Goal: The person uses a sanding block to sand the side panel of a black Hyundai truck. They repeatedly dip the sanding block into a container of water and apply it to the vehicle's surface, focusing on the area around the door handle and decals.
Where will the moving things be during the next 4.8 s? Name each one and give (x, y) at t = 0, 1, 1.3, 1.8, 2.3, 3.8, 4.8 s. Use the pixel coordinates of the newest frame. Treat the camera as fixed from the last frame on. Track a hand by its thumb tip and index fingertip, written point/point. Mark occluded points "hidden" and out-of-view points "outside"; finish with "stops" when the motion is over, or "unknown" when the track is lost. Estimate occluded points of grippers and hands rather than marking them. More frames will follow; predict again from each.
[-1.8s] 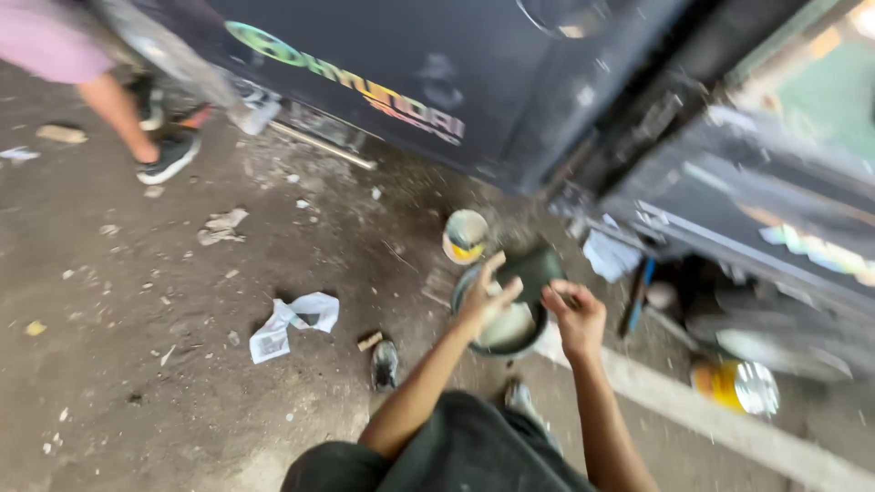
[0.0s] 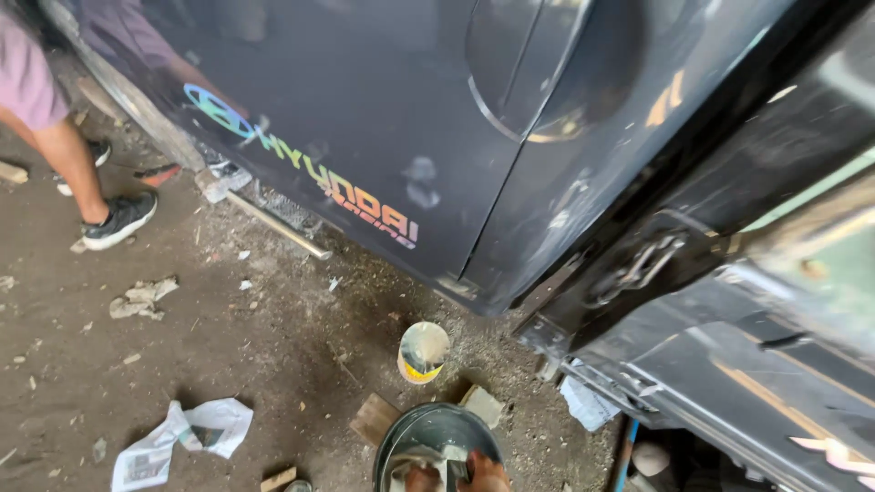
folded gray-green sandpaper: (455, 473) (415, 320) (440, 276) outside (352, 279) outside outside
right hand: (463, 478)/(469, 458) (412, 313)/(418, 288) (430, 278)/(444, 250) outside (367, 261)/(367, 252) outside outside

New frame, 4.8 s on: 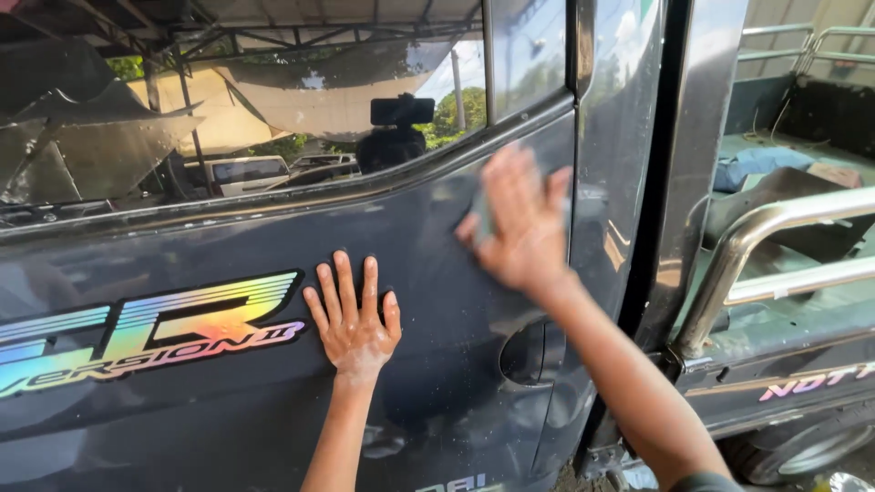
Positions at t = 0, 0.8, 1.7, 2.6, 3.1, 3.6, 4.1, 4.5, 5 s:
folded gray-green sandpaper: (503, 205) (522, 159) (450, 211) (481, 243) (531, 197) (539, 161) (541, 204) (537, 166) (535, 164)
right hand: (464, 219)/(490, 167) (479, 209)/(507, 159) (433, 243)/(452, 184) (457, 248)/(500, 203) (501, 211)/(547, 166) (510, 200)/(551, 151) (518, 218)/(555, 169) (512, 200)/(551, 146) (508, 200)/(548, 149)

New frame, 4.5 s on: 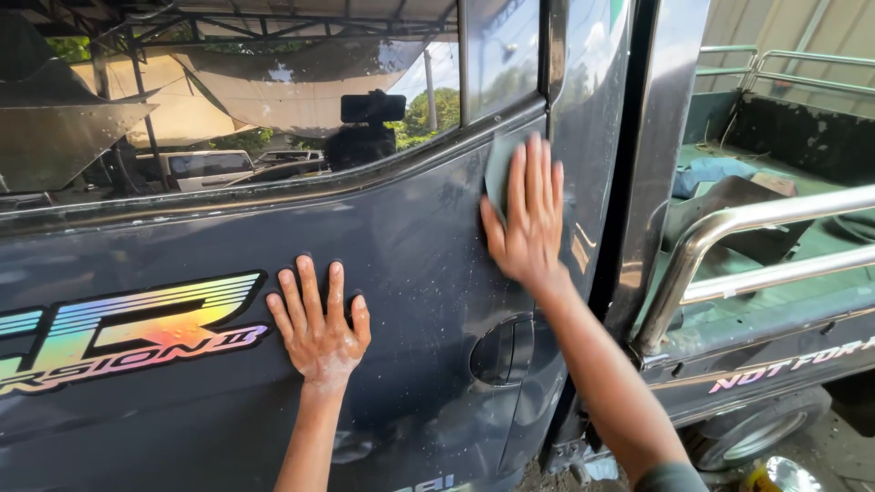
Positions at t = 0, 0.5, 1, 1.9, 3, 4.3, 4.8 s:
folded gray-green sandpaper: (510, 172) (508, 170) (507, 208) (501, 188) (489, 166) hidden hidden
left hand: (355, 299)/(333, 263) (354, 295)/(330, 260) (355, 295)/(329, 260) (353, 294)/(329, 259) (352, 294)/(328, 260) (334, 326)/(305, 287) (329, 323)/(300, 286)
right hand: (486, 204)/(524, 153) (481, 204)/(521, 156) (479, 222)/(519, 176) (470, 211)/(513, 164) (451, 200)/(490, 147) unknown

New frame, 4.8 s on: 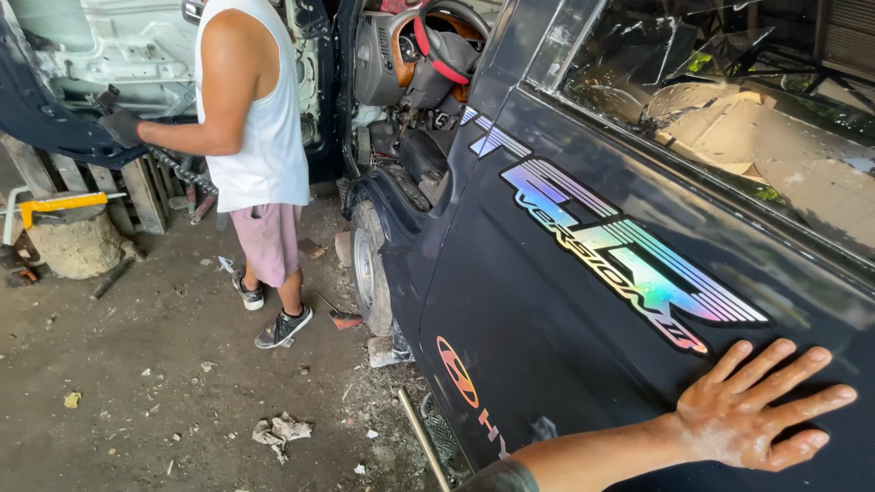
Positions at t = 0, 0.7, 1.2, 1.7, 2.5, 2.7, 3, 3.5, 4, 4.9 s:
left hand: (825, 433)/(851, 382) (861, 449)/outside (857, 439)/outside (853, 437)/outside (851, 439)/outside (857, 436)/outside (861, 440)/outside (861, 439)/outside (854, 437)/outside (854, 439)/outside

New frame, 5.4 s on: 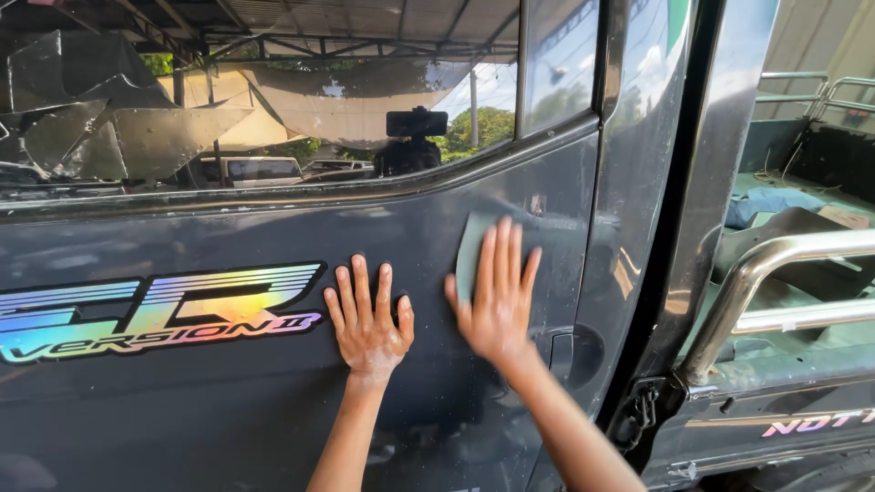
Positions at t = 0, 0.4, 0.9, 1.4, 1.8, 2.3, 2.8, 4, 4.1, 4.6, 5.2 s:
folded gray-green sandpaper: (481, 257) (460, 277) (463, 305) (500, 298) (509, 357) (512, 302) (486, 287) (464, 301) (444, 249) (433, 234) (411, 239)
left hand: (401, 298)/(383, 264) (401, 298)/(383, 264) (401, 299)/(383, 265) (408, 308)/(386, 277) (496, 350)/(494, 334) (517, 372)/(482, 302) (491, 310)/(484, 260) (499, 294)/(472, 252) (482, 259)/(448, 218) (467, 260)/(432, 221) (452, 263)/(414, 225)
right hand: (447, 283)/(491, 238) (430, 289)/(472, 243) (437, 303)/(474, 261) (505, 304)/(493, 284) (524, 340)/(517, 326) (541, 318)/(550, 313) (552, 226)/(572, 201) (570, 207)/(573, 188) stops

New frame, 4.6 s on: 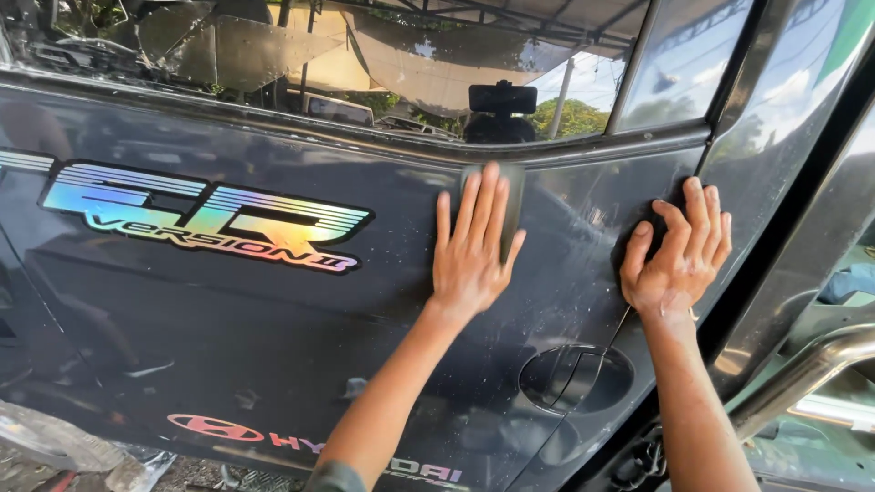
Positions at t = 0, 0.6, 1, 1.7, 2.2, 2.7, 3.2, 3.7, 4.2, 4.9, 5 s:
folded gray-green sandpaper: (492, 208) (469, 207) (488, 194) (499, 227) (574, 204) (447, 276) (476, 176) (504, 242) (491, 277) (484, 293) (470, 213)
left hand: (519, 245)/(496, 194) (502, 244)/(477, 193) (513, 242)/(488, 191) (545, 258)/(516, 209) (572, 230)/(557, 169) (485, 279)/(449, 241) (510, 214)/(475, 164) (531, 267)/(508, 219) (522, 279)/(494, 233) (509, 294)/(485, 248) (490, 234)/(462, 187)

